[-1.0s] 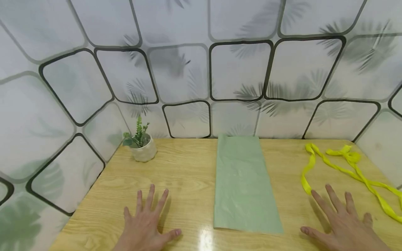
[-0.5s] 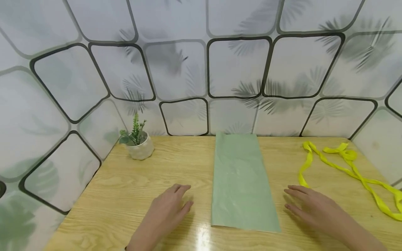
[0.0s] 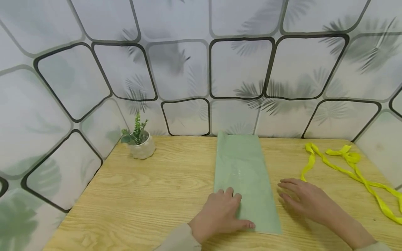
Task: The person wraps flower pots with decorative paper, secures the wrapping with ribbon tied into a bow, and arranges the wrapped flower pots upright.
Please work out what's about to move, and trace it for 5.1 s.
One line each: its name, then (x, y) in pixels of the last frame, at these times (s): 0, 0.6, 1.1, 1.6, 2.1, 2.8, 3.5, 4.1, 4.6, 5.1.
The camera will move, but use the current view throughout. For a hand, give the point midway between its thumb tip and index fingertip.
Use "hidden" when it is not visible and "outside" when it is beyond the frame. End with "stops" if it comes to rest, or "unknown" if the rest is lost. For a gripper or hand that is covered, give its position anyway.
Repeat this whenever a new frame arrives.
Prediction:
green and peach wrapping paper: (244, 180) (242, 177) (241, 177) (240, 180) (238, 182) (232, 180) stops
left hand: (244, 214) (240, 187) (245, 190) (225, 180) (210, 176) (195, 187) (182, 204) (188, 212) (191, 207) (174, 177)
right hand: (279, 190) (279, 194) (262, 216) (256, 213) (262, 218) (272, 220) (280, 218) stops

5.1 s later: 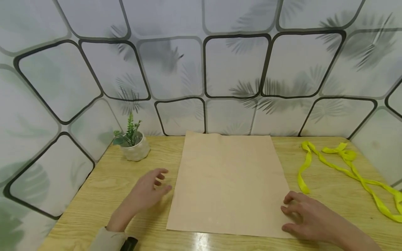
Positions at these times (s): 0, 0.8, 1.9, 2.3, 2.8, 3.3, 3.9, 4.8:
white pot with green plant: (134, 144) (135, 142) (135, 143) (136, 142) (153, 142) (172, 147) (202, 153) (233, 154)
left hand: (169, 179) (129, 143) (133, 142) (133, 140) (150, 139) (172, 146) (200, 153) (230, 153)

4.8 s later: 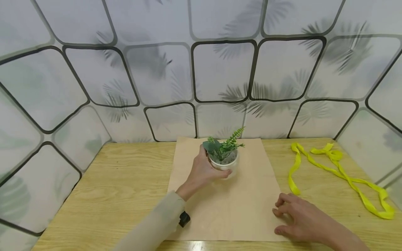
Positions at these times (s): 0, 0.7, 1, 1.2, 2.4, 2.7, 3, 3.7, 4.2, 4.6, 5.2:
white pot with green plant: (224, 158) (233, 161) (232, 164) (232, 164) (232, 166) (232, 166) (232, 166) (232, 165) (236, 163) (238, 163) (238, 161)
left hand: (221, 156) (229, 159) (229, 160) (229, 161) (190, 193) (191, 193) (190, 194) (204, 177) (221, 165) (225, 165) (226, 162)
right hand: (272, 225) (273, 225) (273, 225) (273, 226) (250, 178) (244, 168) (237, 164) (236, 165) (241, 162) (243, 162) (245, 163)

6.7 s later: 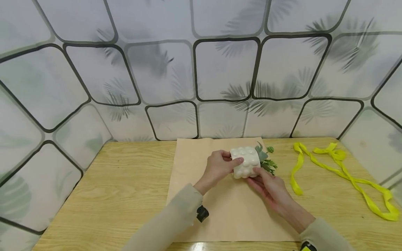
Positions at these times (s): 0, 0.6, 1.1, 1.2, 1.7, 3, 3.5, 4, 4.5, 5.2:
green and peach wrapping paper: (224, 189) (224, 189) (224, 189) (224, 189) (224, 189) (224, 189) (225, 188) (224, 187) (224, 187) (210, 188)
white pot with green plant: (249, 162) (250, 164) (252, 166) (251, 166) (251, 166) (246, 167) (246, 166) (246, 166) (246, 166) (233, 168)
left hand: (238, 158) (238, 161) (240, 168) (240, 168) (240, 169) (179, 185) (175, 181) (174, 169) (173, 170) (161, 165)
right hand: (252, 168) (253, 171) (256, 177) (256, 177) (256, 186) (243, 168) (244, 166) (248, 168) (250, 167) (236, 168)

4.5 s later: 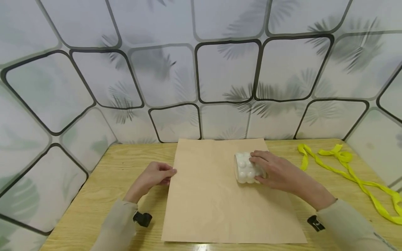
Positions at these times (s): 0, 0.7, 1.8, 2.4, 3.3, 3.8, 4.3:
green and peach wrapping paper: (226, 189) (212, 190) (216, 192) (225, 195) (232, 193) (234, 186) (241, 184)
white pot with green plant: (249, 167) (236, 170) (232, 170) (232, 170) (236, 171) (245, 173) hidden
left hand: (176, 171) (164, 167) (190, 143) (213, 140) (228, 141) (238, 142) (237, 144)
right hand: (253, 169) (238, 170) (234, 172) (234, 171) (236, 163) (241, 150) (250, 151)

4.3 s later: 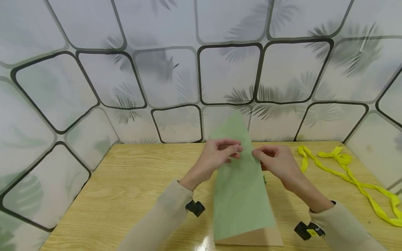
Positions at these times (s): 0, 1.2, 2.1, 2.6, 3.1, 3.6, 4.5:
green and peach wrapping paper: (241, 184) (244, 185) (242, 189) (243, 187) (246, 187) (242, 184) (238, 175)
left hand: (238, 145) (221, 160) (222, 158) (228, 158) (227, 161) (224, 165) (222, 172)
right hand: (250, 152) (262, 162) (236, 168) (235, 170) (236, 170) (237, 167) (231, 170)

